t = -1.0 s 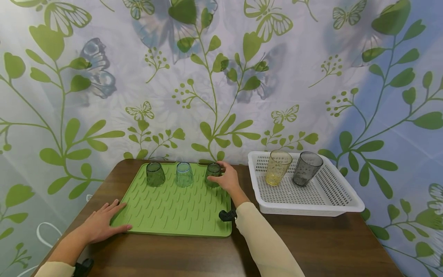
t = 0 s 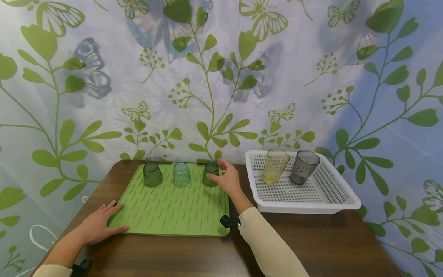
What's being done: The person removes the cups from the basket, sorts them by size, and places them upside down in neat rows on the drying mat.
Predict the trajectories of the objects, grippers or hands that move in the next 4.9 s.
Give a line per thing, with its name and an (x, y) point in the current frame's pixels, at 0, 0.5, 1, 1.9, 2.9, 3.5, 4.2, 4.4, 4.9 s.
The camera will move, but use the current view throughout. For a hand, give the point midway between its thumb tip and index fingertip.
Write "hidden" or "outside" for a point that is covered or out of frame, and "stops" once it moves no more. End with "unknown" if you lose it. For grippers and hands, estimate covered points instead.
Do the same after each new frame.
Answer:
right hand: (215, 167) (218, 164) (228, 163) (251, 162) (276, 165) (300, 160) (321, 151) (324, 151) (317, 154)

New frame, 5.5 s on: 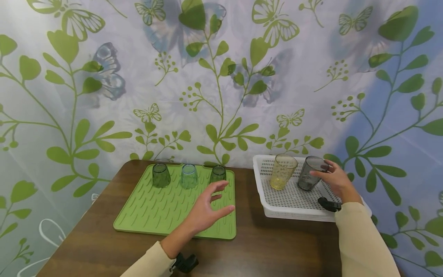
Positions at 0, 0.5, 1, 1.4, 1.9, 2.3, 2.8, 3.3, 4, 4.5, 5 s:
tall gray translucent cup: (311, 173) (311, 173) (310, 173) (314, 173) (316, 168) (309, 165) (293, 167) (279, 172) (266, 177) (256, 178) (253, 178)
left hand: (235, 195) (234, 195) (233, 194) (232, 191) (229, 180) (225, 177) (223, 179) (231, 182) (246, 181) (252, 176) (252, 176)
right hand: (323, 165) (321, 168) (319, 169) (320, 167) (322, 162) (315, 160) (297, 164) (281, 171) (265, 178) (255, 182) (253, 182)

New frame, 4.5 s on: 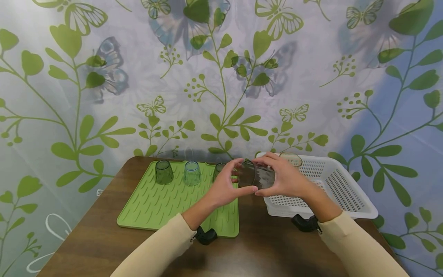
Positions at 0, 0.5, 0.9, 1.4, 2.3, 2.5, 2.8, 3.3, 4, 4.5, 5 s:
tall gray translucent cup: (255, 175) (253, 175) (252, 174) (254, 175) (249, 179) (247, 180) (247, 182) (244, 182) (233, 183) (224, 182) (212, 184)
left hand: (253, 173) (253, 172) (251, 173) (244, 173) (232, 177) (231, 178) (230, 179) (227, 179) (210, 182) (190, 186) (166, 192)
right hand: (256, 178) (254, 178) (253, 178) (261, 174) (263, 179) (261, 180) (260, 182) (257, 183) (246, 182) (238, 181) (227, 181)

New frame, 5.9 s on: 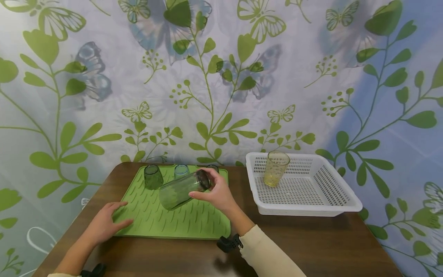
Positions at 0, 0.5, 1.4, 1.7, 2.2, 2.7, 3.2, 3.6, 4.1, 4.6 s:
tall gray translucent cup: (183, 189) (177, 189) (168, 191) (168, 191) (165, 192) (162, 192) (160, 194) (160, 193) stops
left hand: (133, 213) (132, 215) (127, 217) stops
right hand: (196, 181) (183, 179) (169, 180) (167, 179) (164, 180) (161, 182) (159, 183) (158, 183) stops

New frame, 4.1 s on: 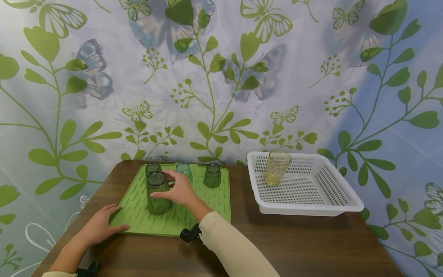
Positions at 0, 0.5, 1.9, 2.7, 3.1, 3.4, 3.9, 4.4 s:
right hand: (157, 183) (157, 184) (154, 184) (158, 184) (175, 179) (191, 176) (213, 176) (234, 179)

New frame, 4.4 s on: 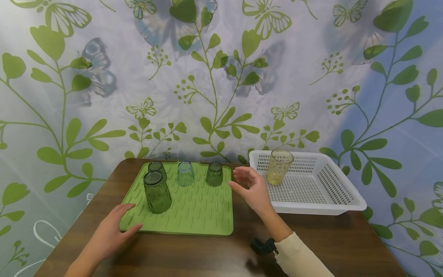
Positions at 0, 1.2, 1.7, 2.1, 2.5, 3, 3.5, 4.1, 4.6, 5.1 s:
tall yellow translucent cup: (280, 167) (280, 167) (280, 167) (280, 167) (280, 167) (280, 167) (280, 167) (276, 168) (279, 163) (271, 161)
left hand: (141, 216) (195, 202) (206, 192) (210, 189) (212, 187) (217, 184) (221, 181) (224, 180) (226, 181) (222, 186)
right hand: (236, 177) (272, 176) (287, 164) (293, 156) (294, 151) (288, 156) (286, 159) (283, 164) (284, 159) (275, 159)

